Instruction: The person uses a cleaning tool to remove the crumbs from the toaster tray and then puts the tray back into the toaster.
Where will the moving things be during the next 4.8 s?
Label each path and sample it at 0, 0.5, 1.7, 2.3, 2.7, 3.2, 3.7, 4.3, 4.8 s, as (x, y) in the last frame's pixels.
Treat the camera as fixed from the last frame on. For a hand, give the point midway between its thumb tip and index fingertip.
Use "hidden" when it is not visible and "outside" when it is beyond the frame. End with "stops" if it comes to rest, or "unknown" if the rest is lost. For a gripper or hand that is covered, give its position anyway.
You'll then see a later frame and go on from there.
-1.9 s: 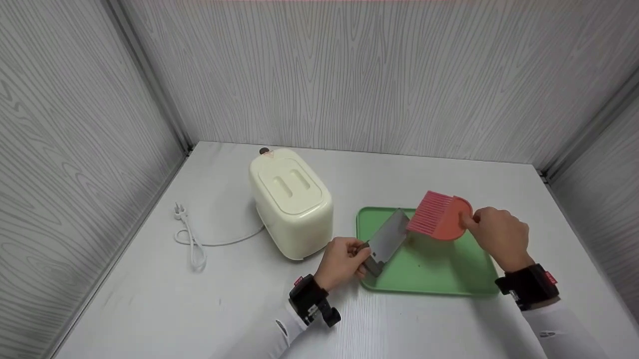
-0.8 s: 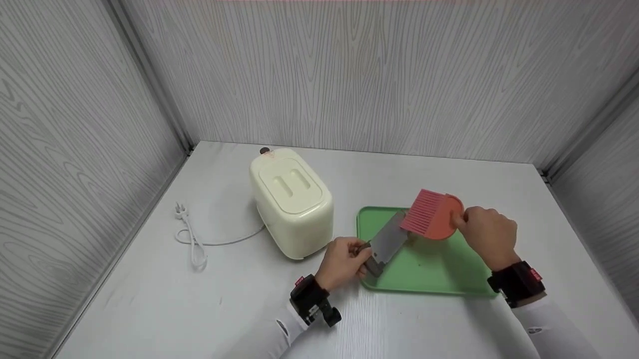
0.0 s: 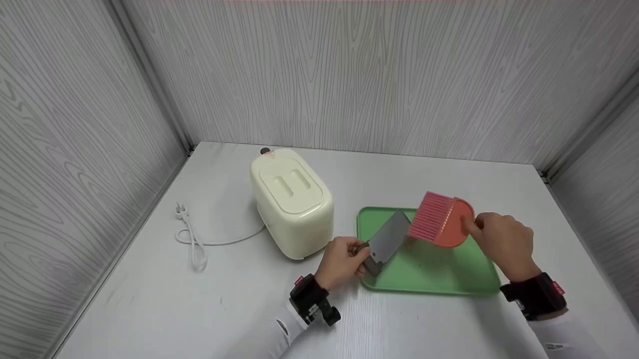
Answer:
orange brush with pink bristles: (446, 220) (421, 236) (430, 230) (442, 221) (444, 212) (422, 215) (429, 218) (440, 221) (439, 207)
right hand: (468, 226) (446, 237) (453, 231) (466, 224) (467, 218) (442, 217) (449, 219) (462, 222) (461, 210)

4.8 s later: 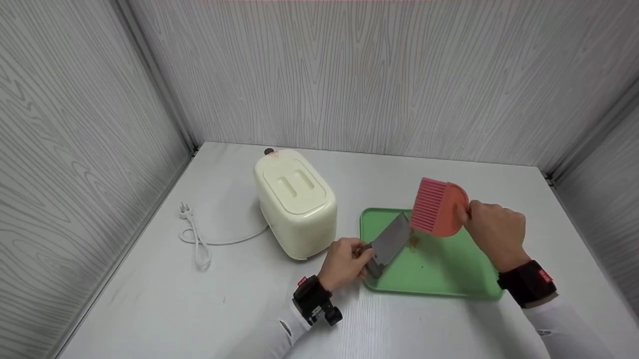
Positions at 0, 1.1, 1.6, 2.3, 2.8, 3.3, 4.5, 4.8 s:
orange brush with pink bristles: (442, 208) (438, 221) (427, 233) (417, 242) (426, 237) (437, 229) (434, 212) (438, 219)
right hand: (465, 211) (461, 221) (454, 232) (442, 240) (449, 236) (461, 230) (458, 214) (462, 220)

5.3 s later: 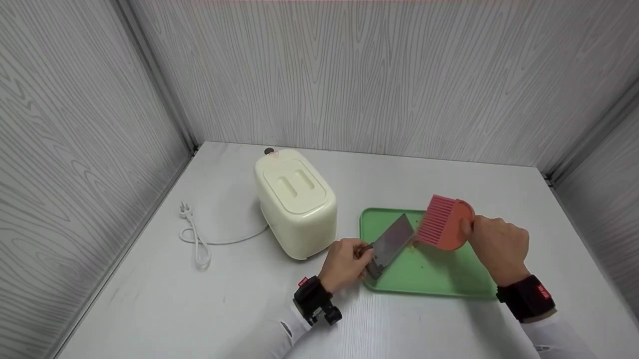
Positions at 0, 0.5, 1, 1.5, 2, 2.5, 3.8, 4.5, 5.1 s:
gray metal crumb tray: (390, 244) (389, 244) (380, 257) (383, 238) (389, 241) (387, 244) (390, 243) (376, 250) (379, 248)
orange brush with pink bristles: (448, 223) (433, 219) (413, 237) (419, 245) (436, 244) (432, 230) (444, 231) (411, 244) (414, 245)
right hand: (471, 225) (456, 224) (436, 240) (440, 250) (460, 246) (457, 232) (468, 232) (437, 243) (441, 244)

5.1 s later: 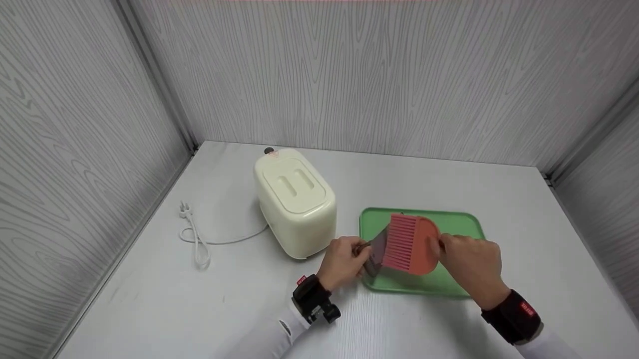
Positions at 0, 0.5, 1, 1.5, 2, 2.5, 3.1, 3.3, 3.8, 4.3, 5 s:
orange brush with pink bristles: (413, 244) (423, 239) (432, 232) (441, 223) (447, 216) (437, 219) (445, 223) (436, 231) (434, 232) (441, 221) (448, 221)
right hand: (441, 244) (447, 239) (456, 234) (466, 229) (469, 223) (461, 222) (468, 230) (459, 236) (455, 234) (467, 227) (469, 228)

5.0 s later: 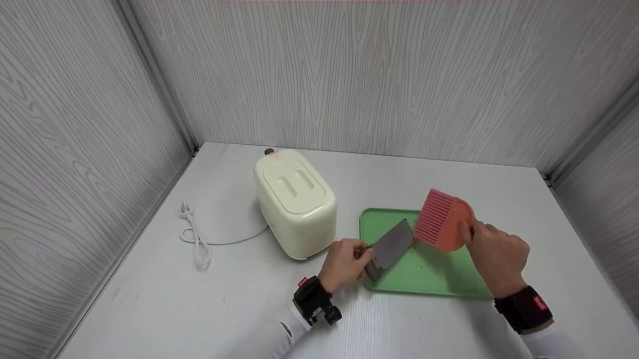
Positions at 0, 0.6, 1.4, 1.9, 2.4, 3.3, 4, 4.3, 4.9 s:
orange brush with pink bristles: (447, 221) (445, 225) (434, 233) (441, 224) (464, 222) (501, 232) (515, 238) (512, 243) (511, 245)
right hand: (469, 228) (470, 230) (456, 236) (469, 231) (489, 232) (523, 245) (537, 250) (536, 252) (531, 255)

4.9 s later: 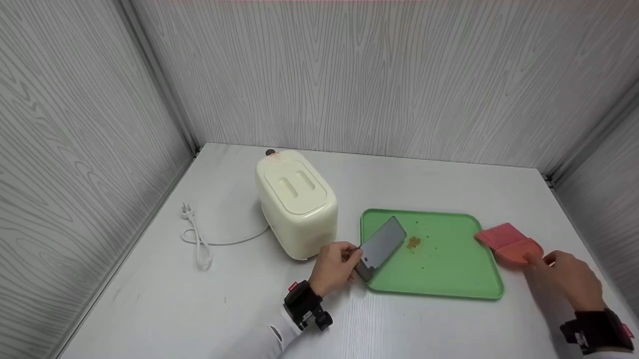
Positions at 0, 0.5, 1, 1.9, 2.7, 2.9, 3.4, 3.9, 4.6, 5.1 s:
left hand: (358, 249) (359, 250) (360, 250) (362, 254) (364, 253) (365, 253) (366, 254) (368, 259) (373, 274) (374, 270)
right hand: (532, 256) (529, 267) (531, 267) (440, 249) (390, 255) (383, 258) (372, 264) (379, 268) (388, 269) (387, 269)

